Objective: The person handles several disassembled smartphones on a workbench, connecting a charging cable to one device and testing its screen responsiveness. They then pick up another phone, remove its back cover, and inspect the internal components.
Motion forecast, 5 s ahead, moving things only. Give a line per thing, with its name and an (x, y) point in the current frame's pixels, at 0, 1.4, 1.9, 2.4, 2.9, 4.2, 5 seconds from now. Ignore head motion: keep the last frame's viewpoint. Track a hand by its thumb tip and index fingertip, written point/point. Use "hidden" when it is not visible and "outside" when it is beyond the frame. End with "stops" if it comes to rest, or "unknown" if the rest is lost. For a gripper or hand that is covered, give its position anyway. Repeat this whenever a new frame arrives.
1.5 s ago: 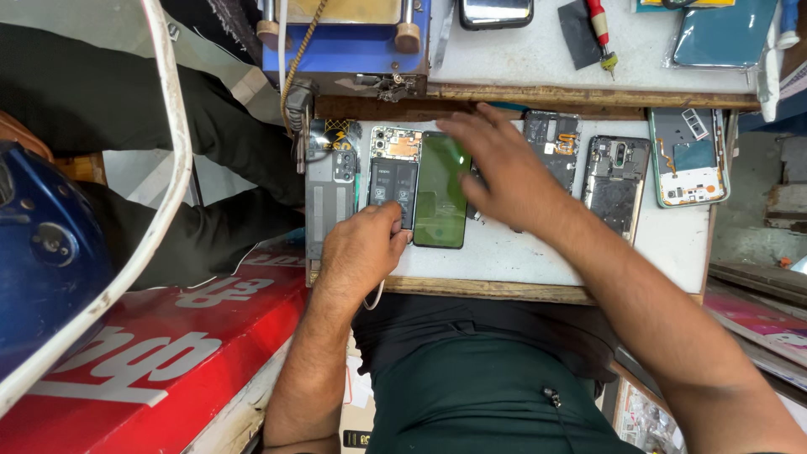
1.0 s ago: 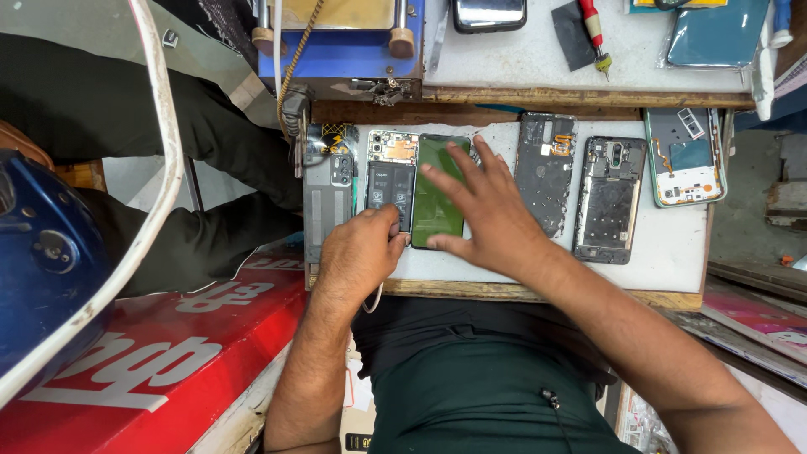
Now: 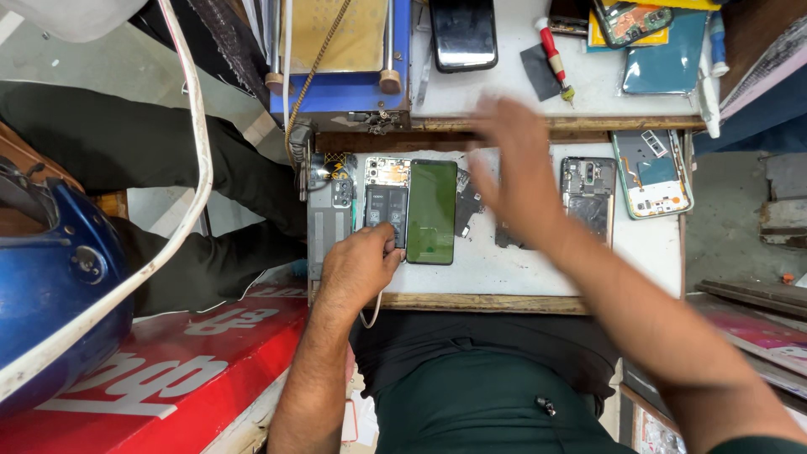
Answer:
black smartphone in a case: (463, 28) (463, 28) (463, 28) (475, 2) (745, 150) outside outside
right hand: (470, 154)/(471, 118) (449, 292)/(443, 253) (482, 128)/(507, 64) outside (782, 190)/(699, 151) outside outside

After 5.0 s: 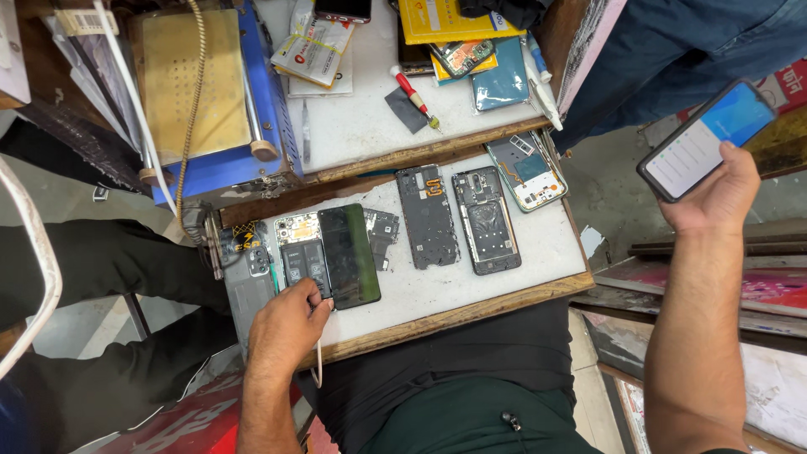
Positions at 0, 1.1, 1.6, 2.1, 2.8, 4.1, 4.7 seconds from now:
black smartphone in a case: (706, 141) (707, 140) (591, 164) (335, 85) (313, 73) (329, 102) (329, 102)
right hand: (732, 133)/(704, 103) (770, 156)/(697, 118) (630, 165)/(558, 161) (353, 51)/(303, 86) (329, 69)/(339, 58) (370, 256)/(354, 218) (380, 281)/(364, 233)

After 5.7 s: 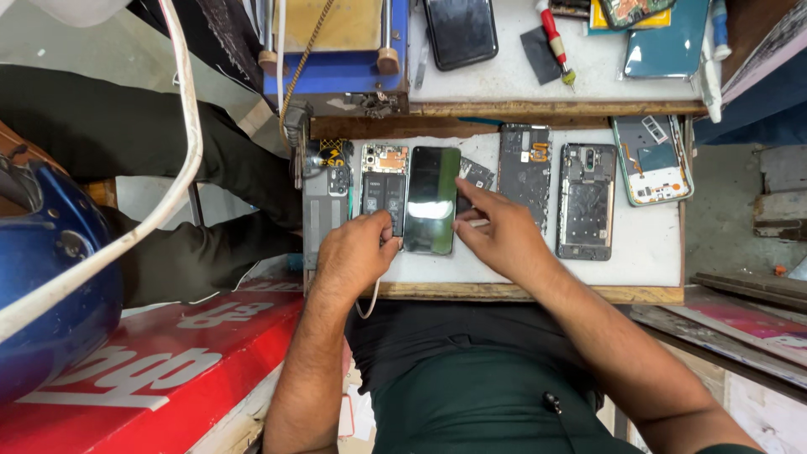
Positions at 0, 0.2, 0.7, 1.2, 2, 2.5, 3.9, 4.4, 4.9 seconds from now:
right hand: (458, 224)/(462, 175) (463, 251)/(464, 212) (454, 258)/(461, 215) (449, 283)/(451, 222) (446, 255)/(447, 223) (443, 251)/(449, 222) (437, 248)/(446, 225) (438, 249)/(448, 223) (444, 253)/(451, 219)

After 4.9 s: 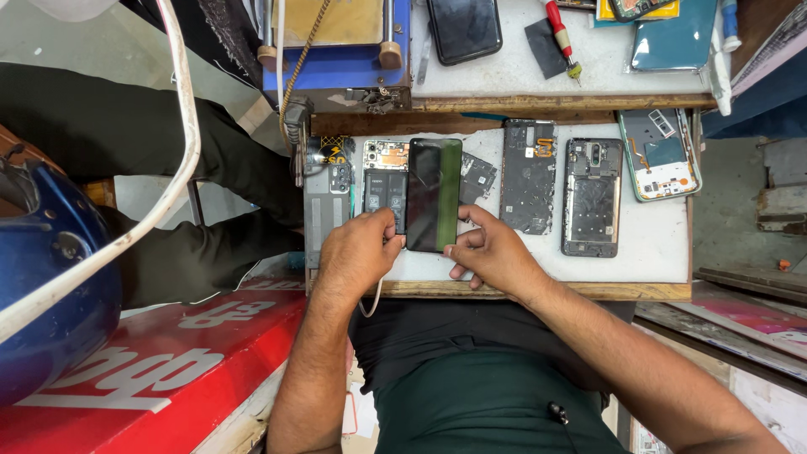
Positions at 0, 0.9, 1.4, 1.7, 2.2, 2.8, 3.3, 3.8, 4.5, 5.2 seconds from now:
right hand: (448, 250)/(454, 216) (444, 252)/(449, 221) (472, 248)/(472, 212) (460, 273)/(452, 252) (440, 280)/(432, 245) (448, 280)/(443, 239) (449, 259)/(439, 210) (443, 273)/(434, 230) (448, 257)/(444, 221) (432, 275)/(420, 225)

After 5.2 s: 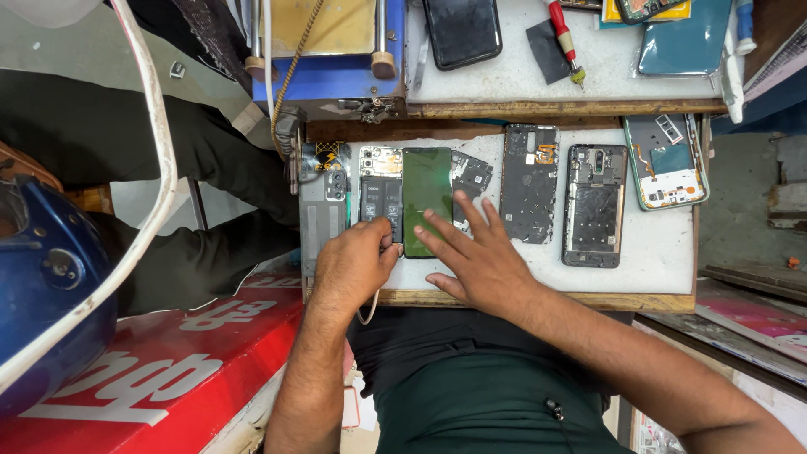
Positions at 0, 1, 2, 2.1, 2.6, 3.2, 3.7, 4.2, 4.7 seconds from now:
right hand: (431, 281)/(419, 231) (431, 274)/(423, 228) (454, 260)/(451, 216) (456, 275)/(450, 236) (448, 297)/(431, 254) (440, 285)/(431, 242) (439, 282)/(433, 243) (461, 272)/(454, 261) (446, 277)/(441, 250)

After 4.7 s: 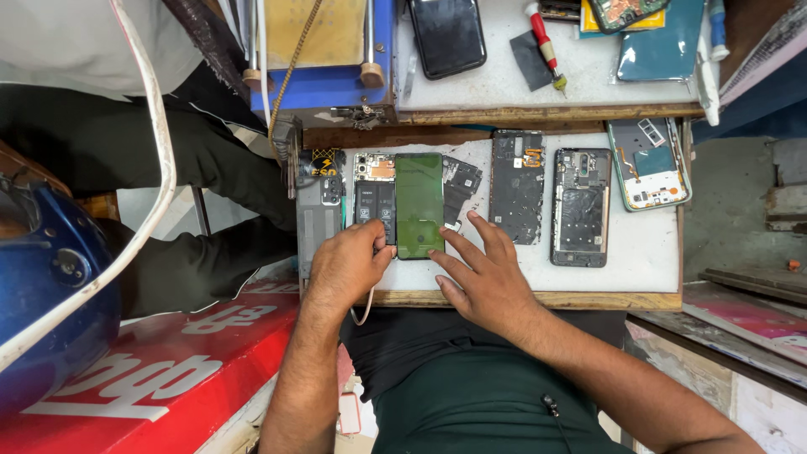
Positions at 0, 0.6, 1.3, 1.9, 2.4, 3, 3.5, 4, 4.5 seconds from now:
black smartphone in a case: (446, 32) (446, 32) (446, 32) (446, 32) (443, 9) outside stops
right hand: (440, 279)/(434, 253) (432, 287)/(427, 253) (457, 277)/(441, 259) (458, 249)/(448, 218) (457, 92)/outside (431, 71)/outside (421, 66)/outside (412, 113)/(409, 85) (417, 103)/(418, 85)

